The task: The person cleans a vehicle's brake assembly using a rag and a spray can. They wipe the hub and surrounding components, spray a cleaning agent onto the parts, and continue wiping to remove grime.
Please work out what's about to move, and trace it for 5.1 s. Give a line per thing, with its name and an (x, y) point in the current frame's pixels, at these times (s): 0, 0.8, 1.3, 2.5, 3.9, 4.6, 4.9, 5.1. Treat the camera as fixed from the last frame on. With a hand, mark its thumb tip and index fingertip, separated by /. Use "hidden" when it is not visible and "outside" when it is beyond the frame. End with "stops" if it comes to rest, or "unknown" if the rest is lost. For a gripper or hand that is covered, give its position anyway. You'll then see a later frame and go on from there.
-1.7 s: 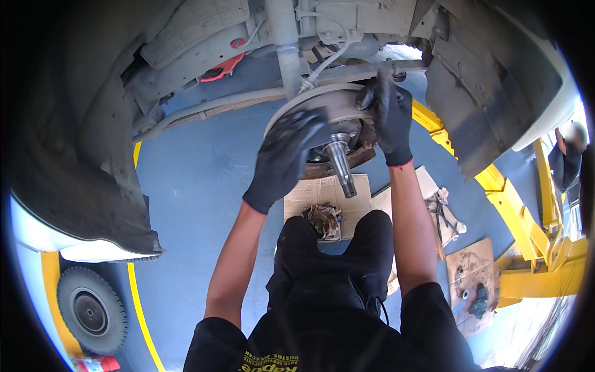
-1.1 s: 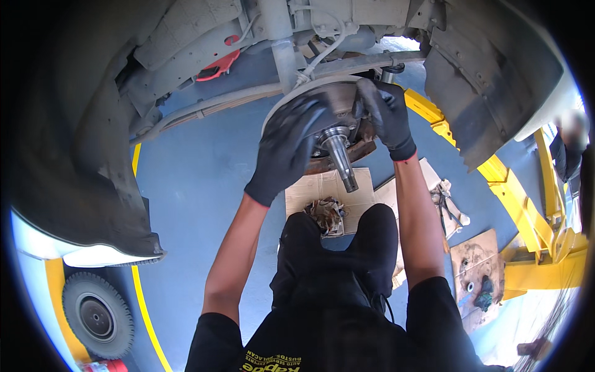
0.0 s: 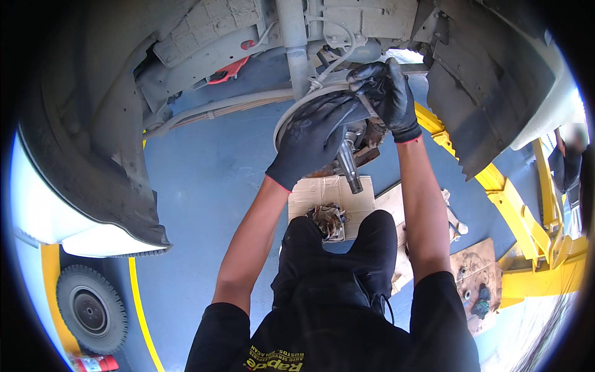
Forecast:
dark sandpaper piece: (358, 110) (354, 119) hidden hidden (419, 109) (347, 111) hidden hidden
left hand: (332, 129)/(347, 107) (327, 140)/(341, 114) (351, 135)/(368, 114) (304, 141)/(313, 118) (333, 114)/(337, 87) (314, 73)/(321, 76) (304, 76)/(310, 71) (298, 68)/(313, 66)
right hand: (388, 65)/(358, 66) (391, 64)/(359, 76) (395, 57)/(359, 68) (397, 58)/(361, 68) (403, 131)/(402, 112) (336, 134)/(329, 109) (362, 124)/(364, 102) (323, 137)/(325, 114)

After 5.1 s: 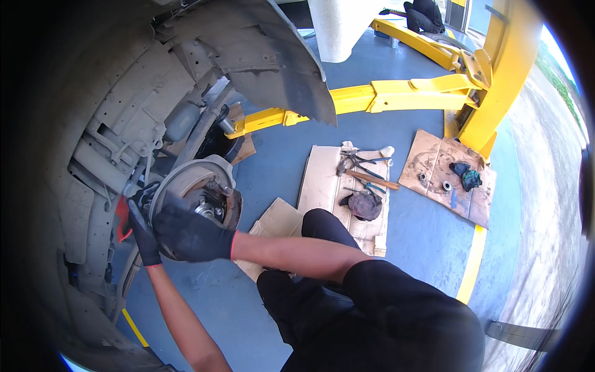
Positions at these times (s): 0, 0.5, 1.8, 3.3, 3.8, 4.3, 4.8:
dark sandpaper piece: hidden hidden hidden (245, 223) (220, 263) (224, 256) (243, 224)
left hand: (136, 200)/(145, 186) (127, 194)/(159, 185) (130, 193)/(159, 185) (131, 192)/(144, 180) (122, 182)/(151, 180) (124, 184)/(151, 181) (121, 186)/(144, 184)
right hand: (178, 234)/(164, 220) (176, 223)/(162, 208) (182, 196)/(173, 192) (240, 226)/(235, 226) (231, 247)/(227, 243) (231, 233)/(227, 233) (241, 216)/(234, 211)

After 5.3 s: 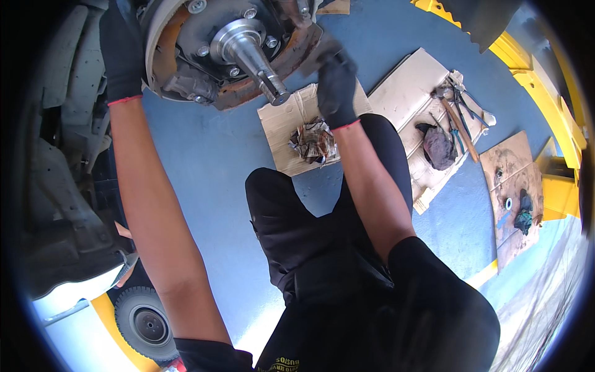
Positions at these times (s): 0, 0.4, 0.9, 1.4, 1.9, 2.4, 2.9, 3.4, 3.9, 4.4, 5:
dark sandpaper piece: (323, 52) (307, 67) (325, 41) (328, 41) hidden hidden hidden (273, 101) (296, 84) (326, 55) (261, 102)
left hand: outside (110, 1)/outside outside outside outside outside outside outside outside outside outside
right hand: (317, 62)/(309, 53) (301, 73)/(297, 65) (314, 62)/(311, 57) (318, 61)/(309, 57) (327, 58)/(320, 54) (320, 67)/(315, 65) (309, 71)/(301, 69) (292, 86)/(287, 83) (304, 77)/(300, 75) (311, 70)/(308, 64) (267, 92)/(260, 94)

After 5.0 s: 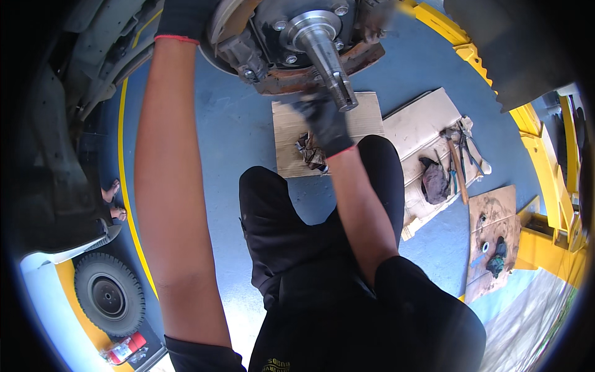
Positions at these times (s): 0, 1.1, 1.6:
dark sandpaper piece: (293, 98) (312, 97) (378, 64)
right hand: (303, 89)/(294, 89) (323, 92)/(320, 84) (364, 79)/(354, 75)

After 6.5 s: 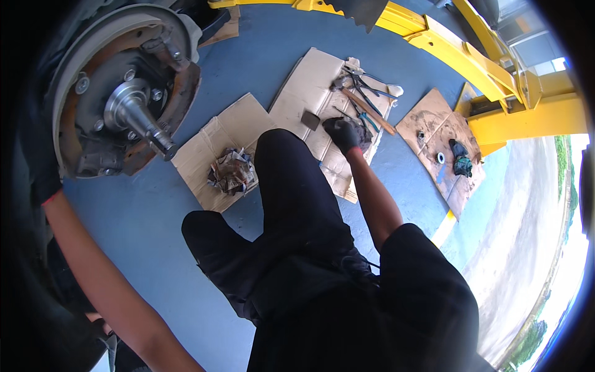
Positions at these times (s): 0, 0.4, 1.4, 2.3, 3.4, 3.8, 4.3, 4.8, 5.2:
dirty purple-gray rag: (358, 133) (348, 131) hidden (207, 237) (103, 172) (119, 199) (99, 183) (89, 175) (94, 175)
blue-handled screwdriver: hidden (311, 157) hidden hidden hidden (326, 185) (106, 226) (91, 202) (105, 194)
right hand: (328, 117)/(331, 113) (353, 146)/(360, 145) (321, 150)/(325, 142) (240, 212)/(194, 201) (397, 148)/(397, 123) (389, 142)/(377, 117) (150, 223)/(123, 184) (120, 218)/(105, 183) (129, 211)/(120, 192)

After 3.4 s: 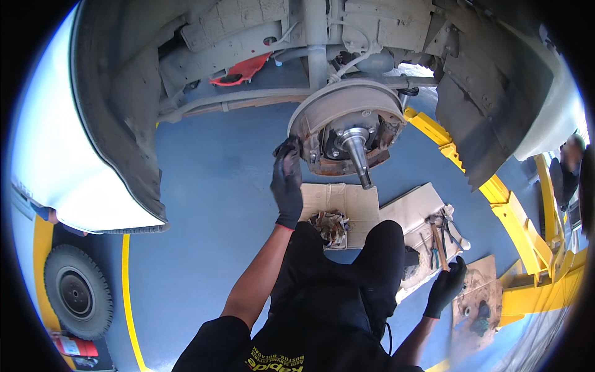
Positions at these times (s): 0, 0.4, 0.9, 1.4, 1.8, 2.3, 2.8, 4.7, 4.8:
dirty purple-gray rag: (286, 149) (294, 175) (294, 153) (290, 142) (289, 145) (289, 160) (292, 161) (288, 184) (286, 184)
blue-handled screwdriver: hidden (432, 248) (325, 182) (302, 159) (298, 163) (296, 173) (298, 179) (310, 181) (310, 182)
left hand: (289, 168)/(288, 151) (283, 157)/(285, 147) (286, 131)/(284, 126) (290, 146)/(284, 139) (285, 156)/(284, 148) (286, 166)/(281, 161) (292, 167)/(288, 162) (276, 164)/(280, 160) (273, 167)/(277, 164)
right hand: (449, 274)/(458, 258) (458, 249)/(457, 239) (332, 206)/(343, 176) (301, 185)/(310, 160) (299, 187)/(297, 172) (299, 198)/(302, 178) (297, 193)/(301, 175) (304, 197)/(298, 185) (312, 207)/(311, 189)

